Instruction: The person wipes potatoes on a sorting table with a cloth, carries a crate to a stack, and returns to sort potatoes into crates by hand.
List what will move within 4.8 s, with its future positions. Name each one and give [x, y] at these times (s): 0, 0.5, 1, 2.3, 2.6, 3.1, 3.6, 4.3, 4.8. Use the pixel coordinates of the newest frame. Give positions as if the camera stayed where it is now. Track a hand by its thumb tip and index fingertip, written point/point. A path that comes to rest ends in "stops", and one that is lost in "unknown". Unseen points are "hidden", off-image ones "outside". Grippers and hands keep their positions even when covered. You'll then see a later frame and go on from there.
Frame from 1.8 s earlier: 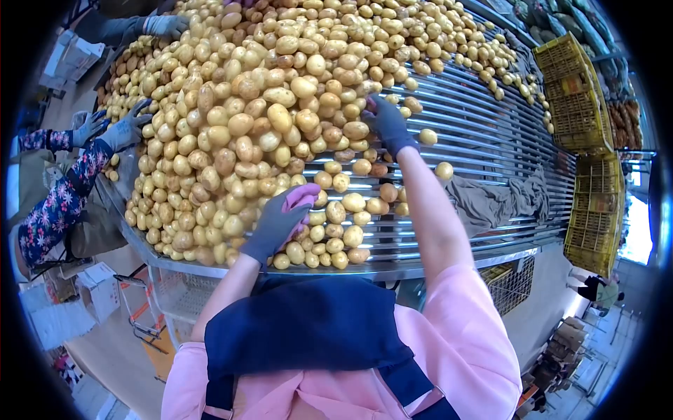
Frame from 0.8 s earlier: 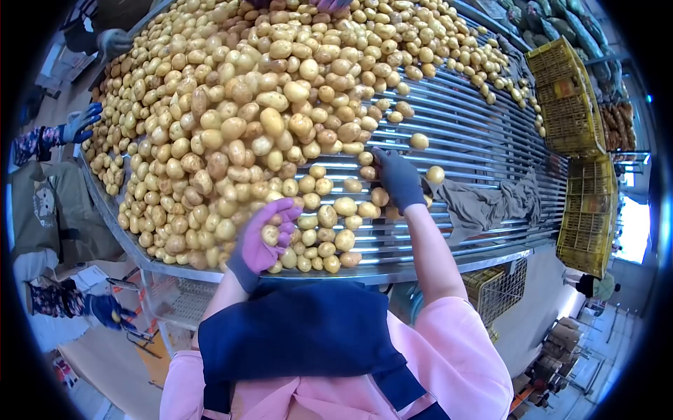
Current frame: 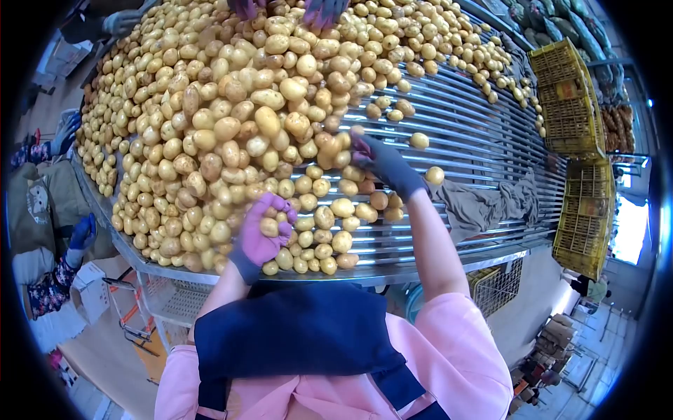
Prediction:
handful of small potatoes: [270, 225] [281, 231] [271, 219] [268, 195] [265, 197] [255, 217] [188, 279] [124, 341] hidden
yellow potato: hidden hidden hidden hidden hidden hidden hidden [194, 250] [185, 361]
left hand: [266, 197]/[277, 204] [288, 203]/[303, 199] [272, 194]/[291, 182] [252, 176]/[272, 163] [244, 177]/[261, 162] [231, 199]/[252, 182] [165, 273]/[169, 257] [131, 355]/[124, 341] [178, 364]/[176, 355]
right hand: [361, 151]/[356, 134] [355, 138]/[351, 124] [334, 138]/[339, 137] [335, 142]/[336, 124] [321, 129]/[332, 126] [320, 137]/[329, 132] [194, 245]/[182, 220] [201, 269]/[186, 231] [192, 356]/[166, 357]

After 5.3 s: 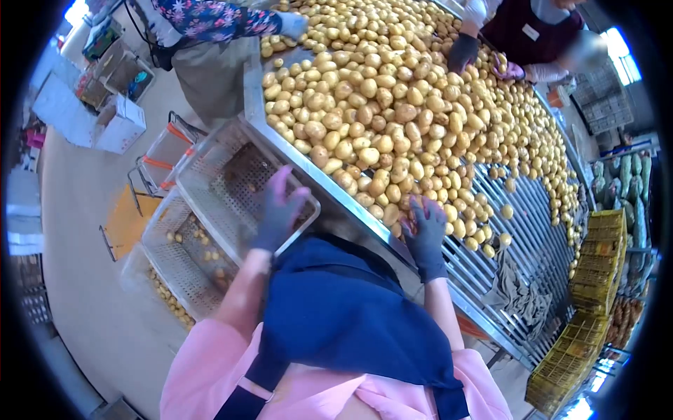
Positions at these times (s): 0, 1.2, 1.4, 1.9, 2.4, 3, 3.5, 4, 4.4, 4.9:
few small brownish potatoes: hidden hidden hidden [345, 116] [371, 116] [278, 172] hidden hidden hidden hidden
handful of brown potatoes: hidden hidden hidden hidden hidden hidden hidden [352, 139] [357, 166] [301, 162]
left hand: [297, 190]/[286, 171] [357, 164]/[356, 156] [362, 176]/[362, 164] [352, 120]/[359, 109] [369, 116]/[366, 109] [270, 163]/[284, 157] [385, 126]/[382, 115] [344, 127]/[360, 129] [353, 151]/[370, 156] [283, 140]/[306, 138]
right hand: [403, 222]/[413, 200] [396, 161]/[399, 149] [431, 155]/[426, 150] [375, 120]/[374, 122] [449, 134]/[443, 125] [408, 197]/[409, 176] [407, 206]/[402, 180] [399, 203]/[403, 180] [401, 198]/[406, 182] [391, 130]/[391, 108]

